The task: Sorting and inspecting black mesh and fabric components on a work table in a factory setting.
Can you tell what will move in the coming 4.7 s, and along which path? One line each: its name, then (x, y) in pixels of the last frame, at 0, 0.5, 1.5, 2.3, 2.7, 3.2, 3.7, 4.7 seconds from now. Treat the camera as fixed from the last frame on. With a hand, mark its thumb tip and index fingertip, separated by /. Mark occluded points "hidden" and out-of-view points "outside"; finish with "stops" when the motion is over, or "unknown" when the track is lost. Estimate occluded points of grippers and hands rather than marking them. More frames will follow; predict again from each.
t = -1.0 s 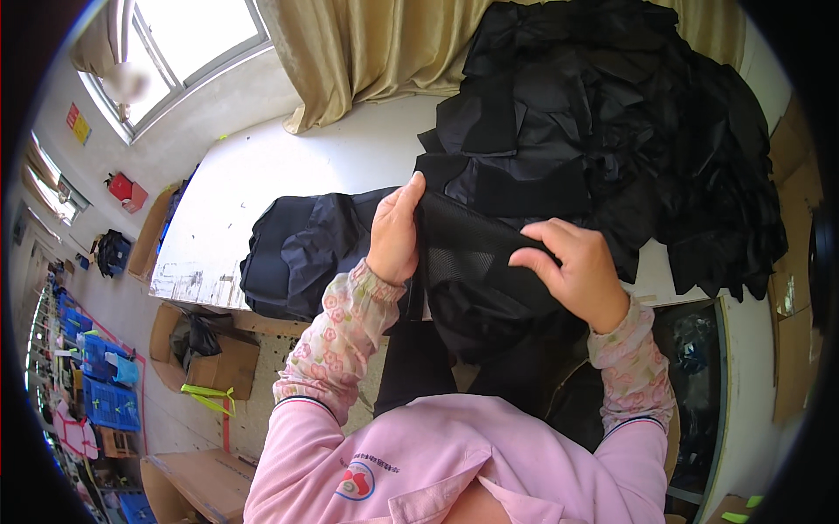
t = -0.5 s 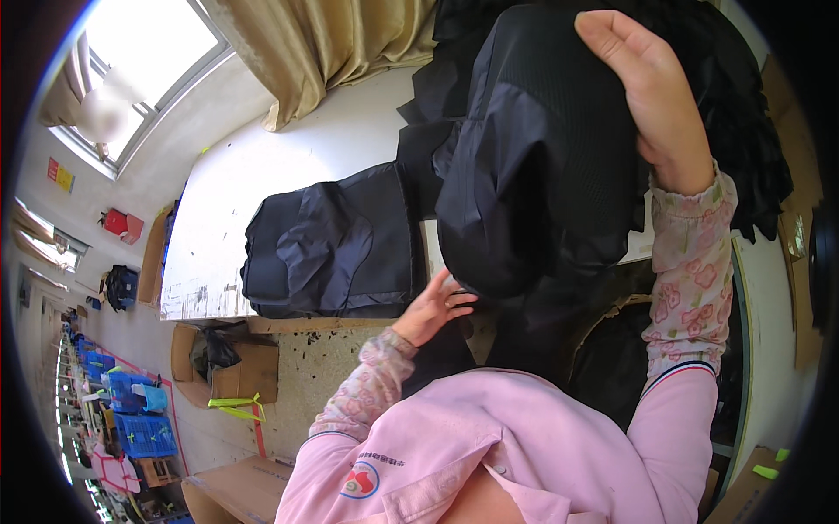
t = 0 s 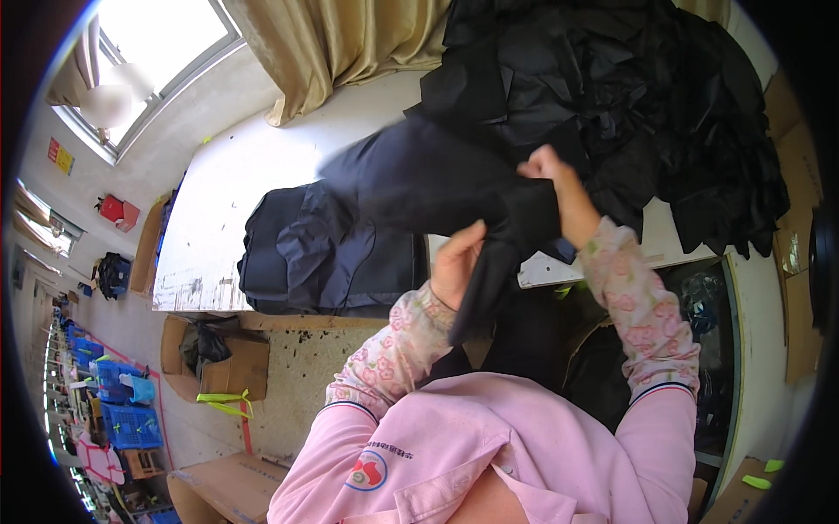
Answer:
black mesh and fabric panel: (446, 190) (512, 193) (323, 225) (331, 233) stops
black mesh and fabric panel: (498, 154) (498, 154) (498, 154) (503, 146) (651, 47) (535, 175) (600, 247) (561, 251)
left hand: (478, 224)/(508, 215) (338, 204)/(347, 201) (248, 234)/(240, 225) (381, 260)/(368, 219) (484, 196)/(489, 113) (461, 175)/(461, 161) (480, 328)/(508, 296) (454, 191)/(468, 177)
right hand: (526, 161)/(528, 171) (613, 139)/(590, 133) (389, 214)/(406, 191) (530, 159)/(526, 160) (613, 94)/(602, 80) (485, 245)/(509, 218) (578, 158)/(578, 152) (537, 239)/(547, 218)

